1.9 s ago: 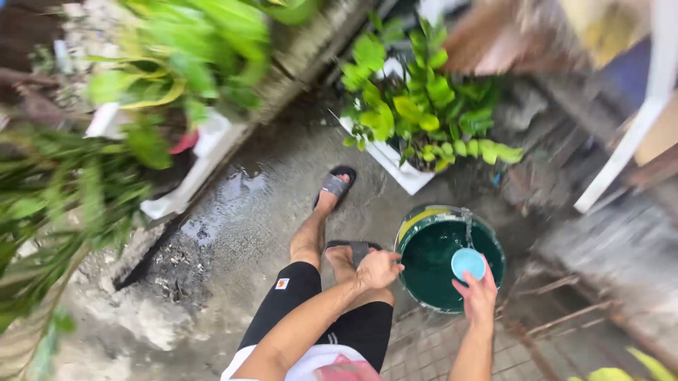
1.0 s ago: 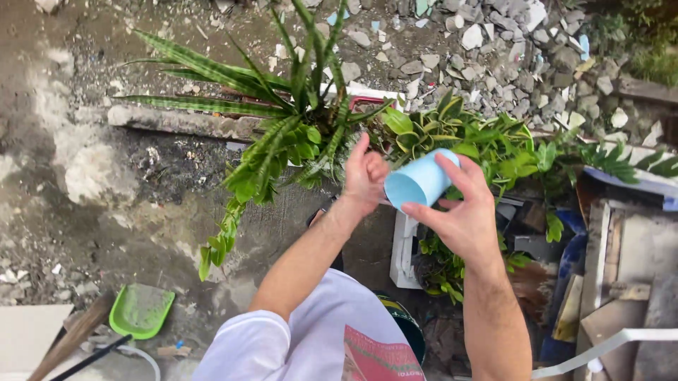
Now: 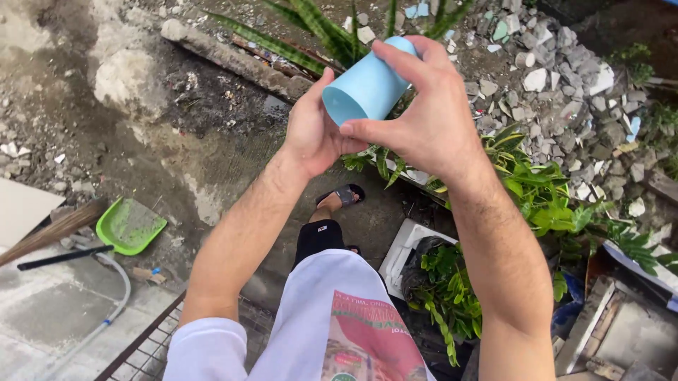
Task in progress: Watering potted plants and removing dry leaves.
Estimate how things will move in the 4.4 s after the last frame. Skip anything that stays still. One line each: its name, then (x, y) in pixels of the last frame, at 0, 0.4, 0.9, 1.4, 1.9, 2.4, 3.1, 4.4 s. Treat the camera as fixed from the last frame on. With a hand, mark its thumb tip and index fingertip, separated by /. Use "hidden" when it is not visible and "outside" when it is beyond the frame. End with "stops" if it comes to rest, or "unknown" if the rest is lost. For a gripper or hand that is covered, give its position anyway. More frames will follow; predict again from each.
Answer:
light blue plastic cup: (369, 85) (314, 112) (309, 100) (438, 151) (357, 369) (327, 347) hidden outside
left hand: (325, 71)/(367, 88) (267, 175)/(244, 148) (320, 171)/(294, 150) (388, 179)/(383, 148) (387, 300)/(390, 289) (329, 321)/(330, 309) (347, 233)/(346, 223) (644, 293)/(631, 298)
right hand: (351, 132)/(378, 45) (308, 159)/(312, 74) (311, 153)/(296, 76) (402, 170)/(453, 150) (363, 360)/(365, 373) (318, 335)/(334, 352) (329, 296)/(329, 302) outside

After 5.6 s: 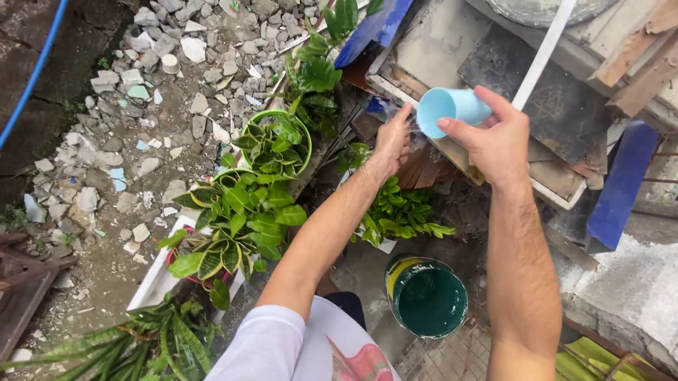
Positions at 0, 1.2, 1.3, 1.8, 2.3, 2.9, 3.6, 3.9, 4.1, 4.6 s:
light blue plastic cup: (451, 111) (410, 15) (400, 11) (410, 97) (409, 310) (431, 328) (424, 306) (421, 298) (454, 316) (470, 283)
left hand: (407, 105)/(406, 129) (384, 61)/(377, 47) (381, 71)/(377, 49) (364, 126)/(347, 96) (373, 270)/(377, 259) (389, 339)/(383, 333) (383, 304)/(378, 299) (395, 315)/(391, 308) (424, 294)/(425, 292) (435, 235)/(430, 250)
right hand: (441, 125)/(472, 92) (386, 36)/(429, 1) (374, 40)/outside (379, 119)/(438, 90) (404, 307)/(423, 309) (416, 336)/(437, 321) (392, 295)/(397, 292) (425, 302)/(425, 288) (459, 325)/(465, 307) (476, 294)/(491, 272)

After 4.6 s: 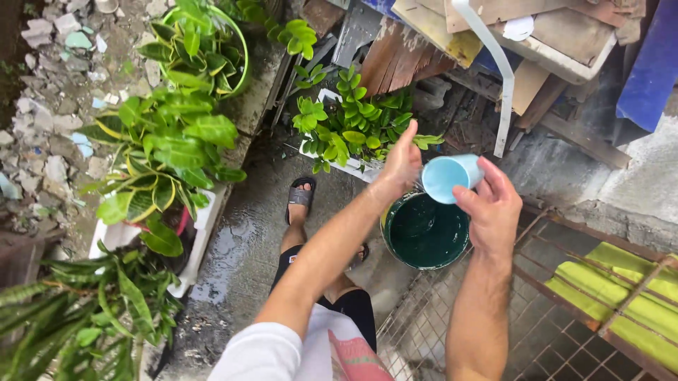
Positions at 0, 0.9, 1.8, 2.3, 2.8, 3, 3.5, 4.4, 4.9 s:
light blue plastic cup: (452, 178) (445, 113) (439, 271) (431, 262) (396, 255) (380, 252) (326, 241) (197, 223) hidden
green bucket with yellow label: (426, 229) (426, 229) (426, 229) (427, 229) (406, 260) (389, 278) (302, 272) (253, 286) (227, 308)
left hand: (412, 131)/(408, 154) (407, 98)/(402, 120) (396, 231)/(382, 224) (387, 238)/(376, 227) (417, 288)/(397, 281) (402, 311)/(379, 303) (307, 299)/(296, 298) (245, 311)/(255, 308) (220, 345)/(231, 333)
right hand: (458, 189)/(480, 160) (422, 132)/(469, 96) (434, 275)/(451, 269) (421, 275)/(440, 256) (395, 220)/(382, 218) (365, 228)/(351, 224) (333, 246)/(321, 221) (226, 225)/(191, 229) (270, 247)/(249, 253)

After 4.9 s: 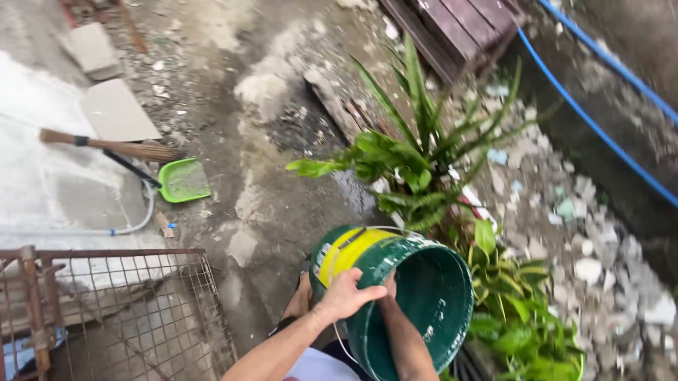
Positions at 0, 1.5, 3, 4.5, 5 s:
light blue plastic cup: hidden (459, 207) (458, 160) (352, 237) (351, 281)
green bucket with yellow label: (394, 298) (327, 237) (320, 230) (325, 266) (354, 282)
left hand: (381, 290)/(372, 283) (322, 230)/(315, 236) (316, 225)/(306, 233) (298, 258)/(293, 257) (324, 272)/(325, 268)
right hand: (369, 275)/(374, 256) (428, 223)/(461, 203) (441, 172)/(485, 149) (333, 250)/(330, 237) (355, 292)/(360, 272)

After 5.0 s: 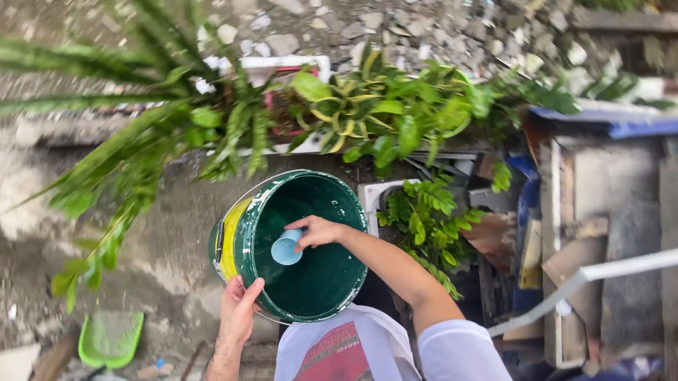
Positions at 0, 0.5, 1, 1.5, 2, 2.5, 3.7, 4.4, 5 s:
light blue plastic cup: (288, 247) (502, 198) (580, 152) (674, 133) (528, 146) hidden (458, 116) (317, 194) hidden
green bucket with yellow label: (290, 246) (319, 223) (335, 219) (334, 216) (333, 217) (350, 236) (285, 224) (294, 235) (286, 240)
left hand: (259, 281)/(256, 275) (282, 242)/(280, 238) (294, 237)/(293, 235) (294, 235)/(291, 233) (295, 238)/(291, 237) (309, 263)/(305, 255) (264, 245)/(263, 245) (274, 250)/(273, 251) (278, 248)/(274, 255)
right hand: (298, 251)/(287, 230) (503, 212)/(517, 186) (572, 150)/(603, 158) (635, 135)/outside (508, 170)/(539, 143) (314, 211)/(305, 203) (449, 128)/(476, 101) (328, 215)/(321, 177) (276, 228)/(266, 221)

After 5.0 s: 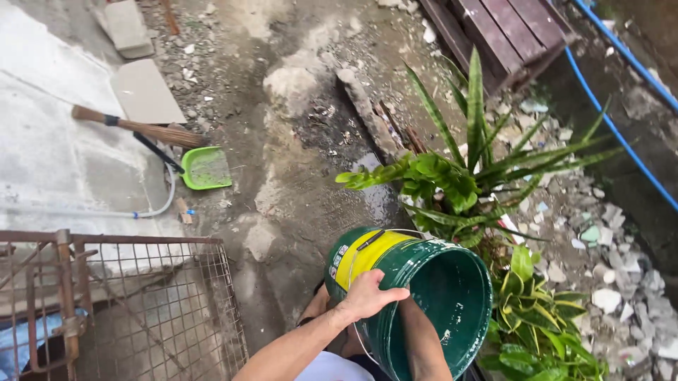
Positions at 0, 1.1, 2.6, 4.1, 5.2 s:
light blue plastic cup: hidden (543, 191) (357, 231) (552, 242) outside
green bucket with yellow label: (409, 300) (338, 256) (352, 248) (355, 229) (352, 229)
left hand: (404, 296)/(386, 292) (325, 255)/(320, 262) (332, 248)/(326, 251) (324, 225)/(326, 224) (320, 230)/(318, 232)
right hand: (374, 275)/(373, 263) (548, 197)/(574, 190) (352, 257)/(349, 242) (535, 248)/(574, 240) outside

